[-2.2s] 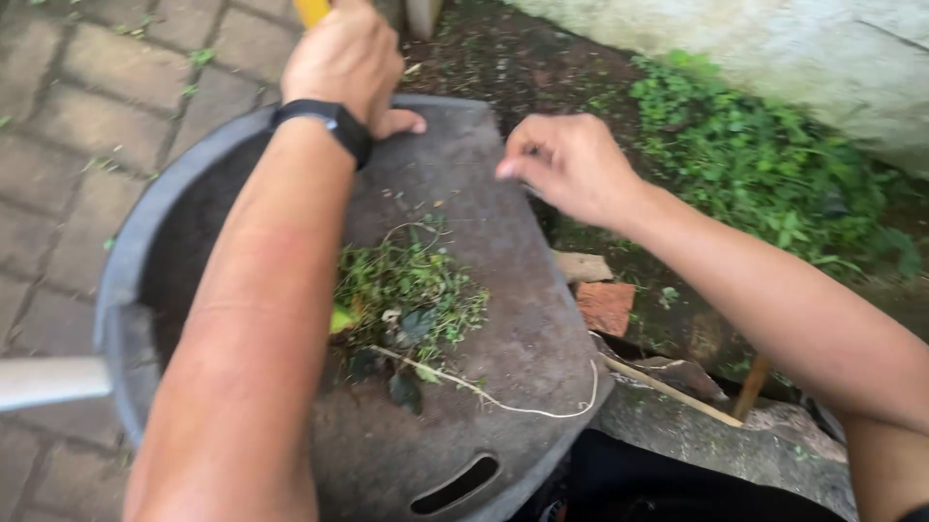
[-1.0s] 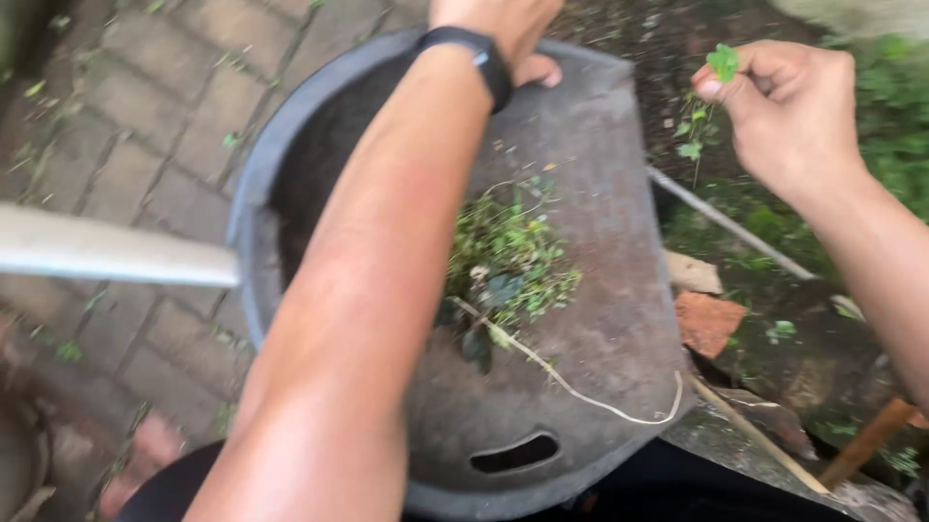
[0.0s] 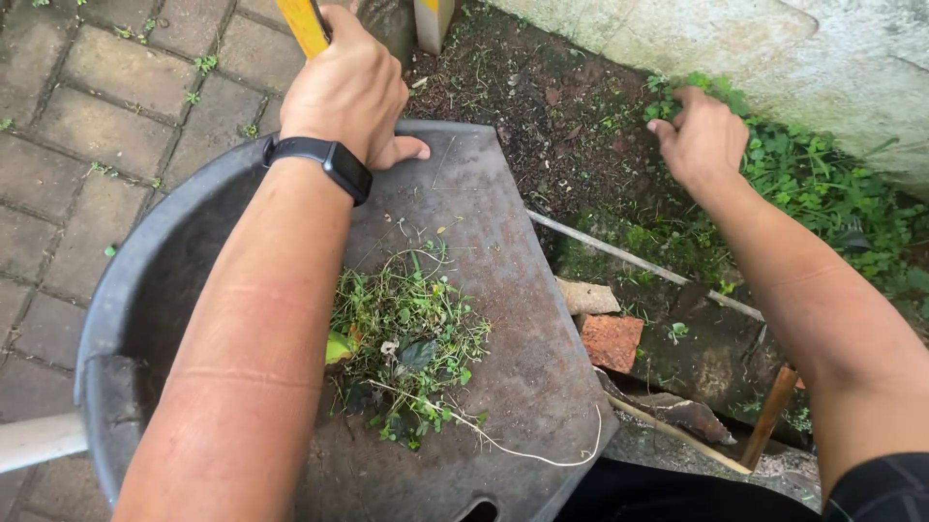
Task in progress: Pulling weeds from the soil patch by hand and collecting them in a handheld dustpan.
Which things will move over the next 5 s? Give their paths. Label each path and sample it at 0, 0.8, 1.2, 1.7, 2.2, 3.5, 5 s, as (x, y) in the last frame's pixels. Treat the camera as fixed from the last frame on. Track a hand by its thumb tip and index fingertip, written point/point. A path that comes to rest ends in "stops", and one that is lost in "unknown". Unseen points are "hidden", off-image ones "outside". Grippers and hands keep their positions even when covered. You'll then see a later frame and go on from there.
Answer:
gray plastic dustpan: (356, 334) (382, 339) (375, 338) (356, 311) (363, 314) (346, 326) (353, 336)
leafy weed sprig: (665, 101) (635, 98) hidden hidden hidden hidden hidden
left hand: (420, 158)/(340, 81) (440, 152)/(384, 71) (427, 169)/(346, 89) (420, 169)/(332, 107) (421, 168)/(336, 96) (420, 164)/(332, 99) (421, 170)/(348, 91)
right hand: (650, 126)/(673, 99) (616, 124)/(613, 130) (512, 250)/(507, 212) (645, 141)/(674, 120) (652, 117)/(645, 105) (664, 190)/(673, 156) (477, 397)/(469, 374)

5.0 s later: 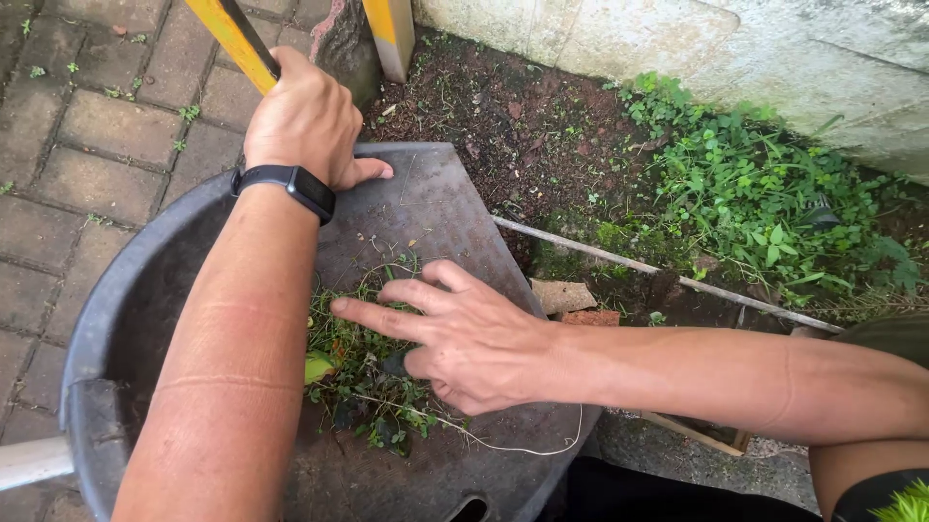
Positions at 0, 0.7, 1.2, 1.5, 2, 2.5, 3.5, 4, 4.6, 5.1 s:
gray plastic dustpan: (334, 348) (334, 343) (327, 338) (331, 339) (337, 344) (353, 352) (334, 344) (335, 348) (340, 341) (353, 343)
clover weed clump: hidden hidden hidden hidden hidden hidden (656, 89) (656, 89) (658, 92) (678, 96)
right hand: (451, 393)/(441, 371) (612, 171)/(613, 159) (635, 168)/(626, 159) (603, 179)/(597, 177) (600, 157)/(604, 154) (572, 112)/(564, 115) (594, 199)/(580, 198) (470, 234)/(457, 234) (626, 109)/(677, 114) (663, 110)/(666, 116)

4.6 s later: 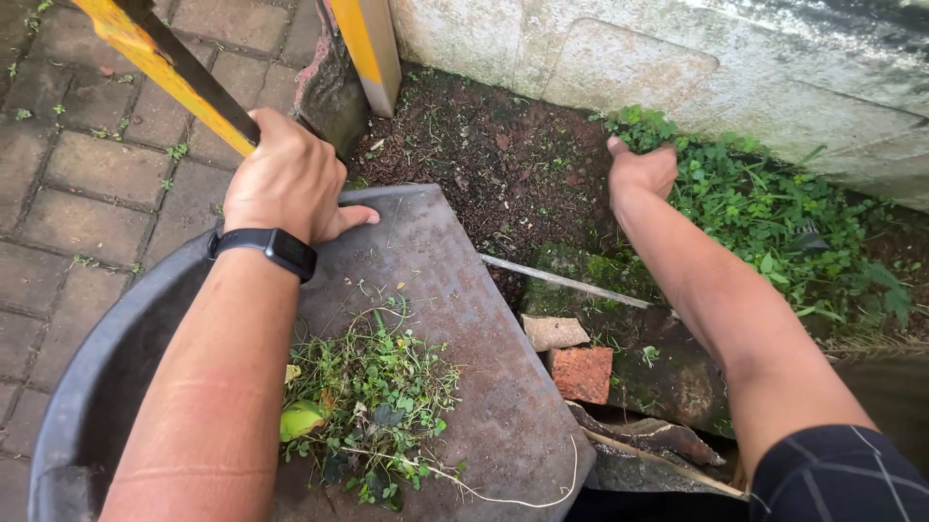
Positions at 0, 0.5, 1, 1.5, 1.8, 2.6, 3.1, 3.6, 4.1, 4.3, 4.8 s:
gray plastic dustpan: (319, 391) (332, 394) (344, 403) (325, 403) (322, 400) (326, 400) (338, 401) (324, 400) (300, 399) (300, 399) (313, 379)
clover weed clump: (640, 128) (662, 128) (648, 124) (423, 416) (423, 416) hidden hidden hidden hidden hidden hidden
small bright green sprig: hidden hidden hidden (616, 133) (616, 133) (616, 133) (625, 115) (458, 307) (391, 516) (401, 514) hidden
left hand: (372, 223)/(281, 171) (375, 225)/(287, 169) (379, 217)/(289, 154) (370, 229)/(283, 159) (371, 229)/(287, 165) (373, 227)/(288, 176) (377, 229)/(285, 178) (376, 228)/(291, 169) (365, 231)/(279, 170) (363, 230)/(275, 171) (368, 221)/(279, 178)
right hand: (610, 143)/(662, 147) (648, 140)/(651, 146) (641, 124)/(648, 137) (453, 421)/(379, 370) (467, 360)/(421, 371) (607, 125)/(668, 133) (630, 131)/(632, 142) (463, 298)/(456, 314) (408, 496)/(393, 484) (437, 421)/(355, 417) (654, 204)/(632, 195)

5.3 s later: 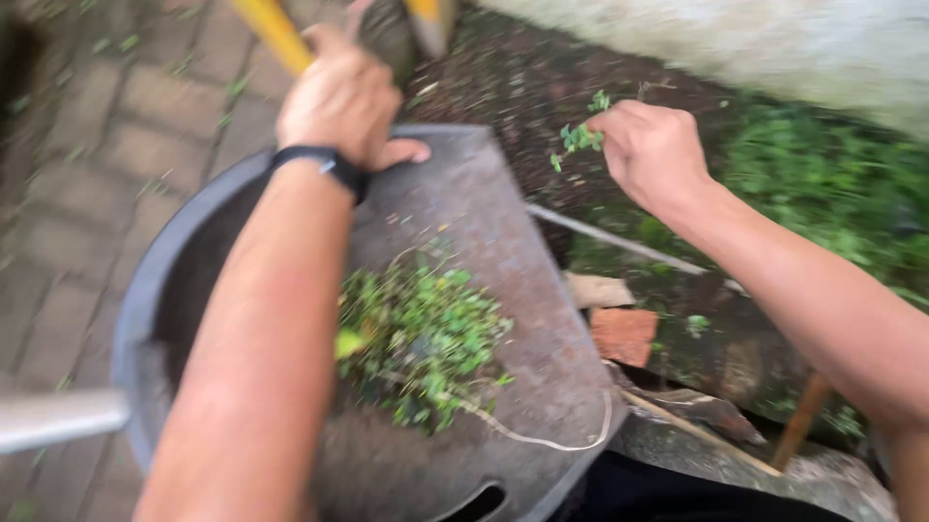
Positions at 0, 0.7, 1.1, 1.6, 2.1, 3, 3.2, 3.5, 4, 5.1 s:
gray plastic dustpan: (374, 331) (347, 329) (354, 322) (359, 316) (364, 330) (403, 342) (391, 338) (345, 330) (352, 307) (363, 311)
left hand: (424, 160)/(345, 98) (413, 170)/(333, 105) (412, 169)/(332, 112) (417, 172)/(335, 124) (419, 169)/(340, 110) (425, 175)/(338, 105) (422, 173)/(338, 100) (419, 174)/(334, 117) (413, 158)/(331, 104) (427, 164)/(349, 110)
right hand: (611, 132)/(596, 128) (628, 114)/(624, 112) (705, 115)/(742, 120) (717, 110)/(738, 125) (759, 113)/(761, 109) (469, 321)/(419, 275) (432, 300)/(414, 240) (355, 420)/(360, 327) (301, 337)/(358, 357) (676, 120)/(694, 130)

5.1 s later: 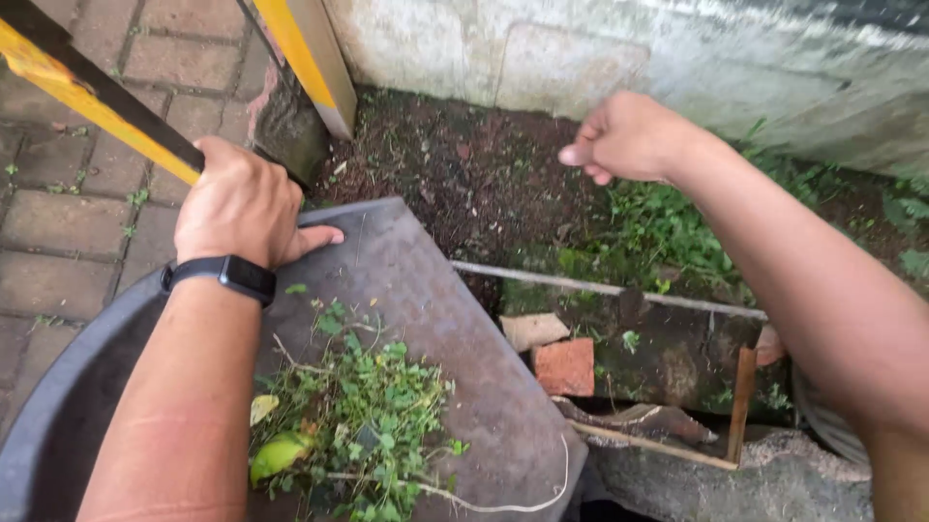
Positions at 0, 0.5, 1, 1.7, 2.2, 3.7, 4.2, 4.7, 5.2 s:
gray plastic dustpan: (290, 406) (293, 396) (295, 405) (349, 417) hidden (358, 408) (293, 419) (290, 409) (292, 406)
broad-leaved weed with long root: hidden (642, 145) (637, 133) (529, 87) (345, 438) hidden hidden hidden hidden
left hand: (336, 242)/(244, 204) (333, 241)/(240, 199) (338, 247)/(245, 204) (344, 240)/(243, 184) unknown
right hand: (561, 164)/(580, 170) (637, 172)/(662, 159) (625, 147)/(644, 157) (493, 104)/(499, 104) (384, 420)/(342, 382) (398, 433)/(358, 399) (376, 521)/(336, 477) (584, 197)/(596, 182) (637, 155)/(627, 159)

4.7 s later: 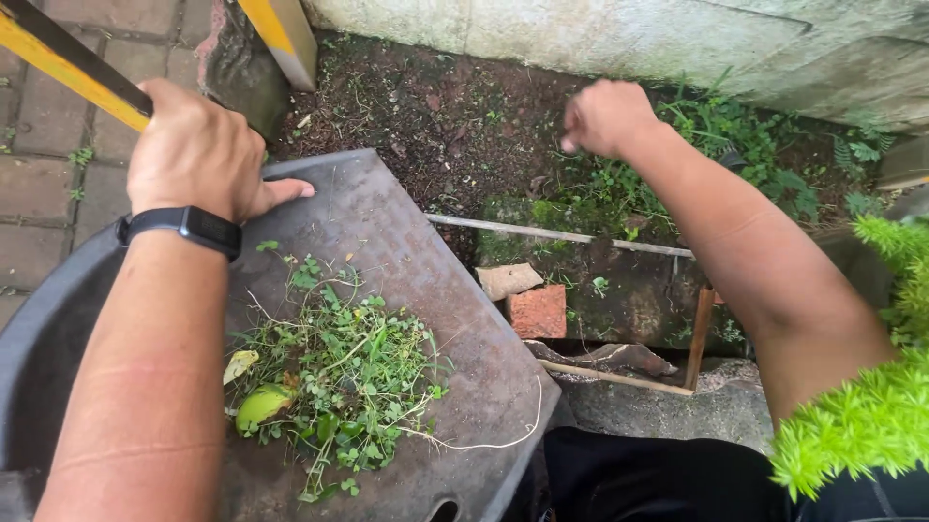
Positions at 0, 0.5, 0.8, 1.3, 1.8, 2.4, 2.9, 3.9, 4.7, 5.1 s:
gray plastic dustpan: (269, 362) (270, 360) (272, 361) (289, 367) (332, 358) (290, 391) (268, 386) (285, 381) (324, 395) (328, 390)
thin grassy weed: hidden hidden (590, 128) (597, 117) (407, 170) hidden hidden hidden hidden hidden
small clover sprig: hidden hidden hidden hidden hidden hidden hidden (488, 115) (394, 45) (353, 420)
left hand: (304, 198)/(204, 159) (307, 196)/(213, 155) (305, 197)/(203, 163) (312, 198)/(211, 150) (311, 171)/(243, 117) (304, 202)/(204, 150) (306, 206)/(203, 155) (308, 206)/(202, 161) (317, 204)/(202, 149) (316, 208)/(197, 157)
right hand: (562, 150)/(574, 135) (615, 108)/(604, 112) (586, 147)/(597, 113) (588, 122)/(588, 115) (390, 181)/(380, 194) (374, 373)/(341, 362) (525, 152)/(511, 135) (501, 104)/(502, 98) (451, 58)/(435, 71) (405, 417)/(348, 414)

